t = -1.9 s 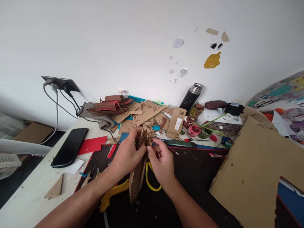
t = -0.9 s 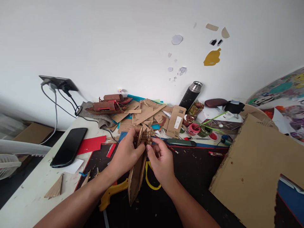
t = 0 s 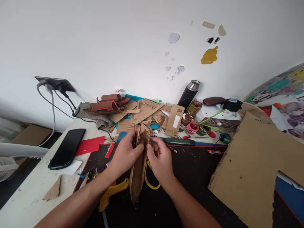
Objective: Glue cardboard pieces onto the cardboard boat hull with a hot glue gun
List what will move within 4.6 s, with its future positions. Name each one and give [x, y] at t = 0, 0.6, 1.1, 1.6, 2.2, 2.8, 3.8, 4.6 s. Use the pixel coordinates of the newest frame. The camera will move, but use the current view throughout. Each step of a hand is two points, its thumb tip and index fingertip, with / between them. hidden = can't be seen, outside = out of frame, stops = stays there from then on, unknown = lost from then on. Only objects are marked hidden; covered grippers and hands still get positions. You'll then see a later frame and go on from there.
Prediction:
right hand: [147, 145]/[146, 141] [148, 145]/[147, 142] [146, 145]/[147, 143] [147, 145]/[148, 146] [148, 145]/[149, 147] [148, 146]/[149, 149] [153, 140]/[154, 141] [150, 141]/[153, 143]

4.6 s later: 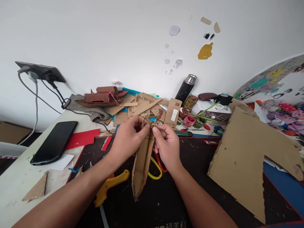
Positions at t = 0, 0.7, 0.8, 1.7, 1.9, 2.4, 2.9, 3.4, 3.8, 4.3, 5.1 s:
brown cardboard boat hull: [143, 159] [140, 161] [139, 160] [136, 161] [129, 150] [108, 131] [90, 133] [106, 142] [122, 154] [130, 158] [129, 125]
yellow hot glue gun: [106, 185] [106, 185] [106, 185] [106, 185] [106, 185] [102, 185] [117, 167] [162, 127] [165, 126] [160, 129] [170, 123]
left hand: [149, 125]/[147, 128] [149, 126]/[145, 131] [148, 126]/[145, 132] [147, 127]/[144, 132] [140, 115]/[136, 119] [109, 91]/[107, 94] [80, 82]/[81, 82] [118, 100]/[117, 102] [140, 121]/[139, 117] [148, 129]/[148, 123] [133, 121]/[133, 113]
right hand: [153, 127]/[155, 131] [152, 128]/[154, 134] [152, 129]/[154, 134] [151, 129]/[153, 134] [154, 128]/[149, 133] [104, 198]/[108, 175] [115, 174]/[113, 167] [157, 125]/[154, 130] [162, 122]/[154, 127] [150, 129]/[151, 136] [167, 120]/[159, 125]

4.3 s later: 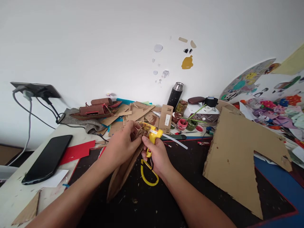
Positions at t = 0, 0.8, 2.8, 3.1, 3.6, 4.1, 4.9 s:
brown cardboard boat hull: [125, 166] [124, 133] [128, 126] [133, 131] [145, 146] [144, 145] [154, 159]
yellow hot glue gun: [153, 134] [162, 128] [158, 134] [166, 124] stops
left hand: [142, 135]/[141, 130] [127, 129]/[127, 122] [122, 125]/[125, 120] [135, 132]/[137, 127] [146, 145]/[152, 138] [146, 143]/[151, 135] [158, 159]/[161, 159]
right hand: [143, 136]/[145, 142] [157, 126]/[152, 131] [150, 136]/[145, 141] [166, 123]/[152, 132] [168, 123]/[153, 130] [165, 124]/[150, 133] [168, 122]/[153, 130]

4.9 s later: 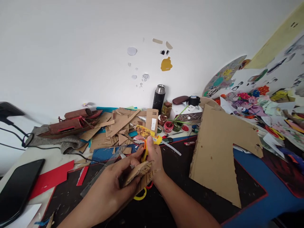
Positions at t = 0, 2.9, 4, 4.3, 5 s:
brown cardboard boat hull: [136, 177] [110, 147] stops
yellow hot glue gun: [149, 136] hidden [140, 148] stops
left hand: [140, 177]/[143, 176] [106, 146]/[109, 141] [106, 145]/[107, 141] stops

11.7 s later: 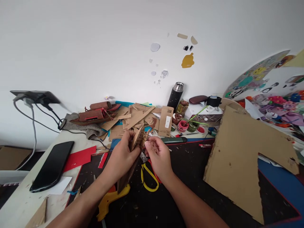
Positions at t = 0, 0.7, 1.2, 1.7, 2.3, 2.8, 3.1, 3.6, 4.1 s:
brown cardboard boat hull: [132, 160] [135, 153] [130, 159] [131, 160] [133, 161] [132, 162] stops
left hand: [138, 145]/[138, 138] [138, 142]/[139, 135] [136, 136]/[137, 131] stops
right hand: [146, 141]/[146, 141] [145, 142]/[145, 146] [141, 133]/[142, 137] stops

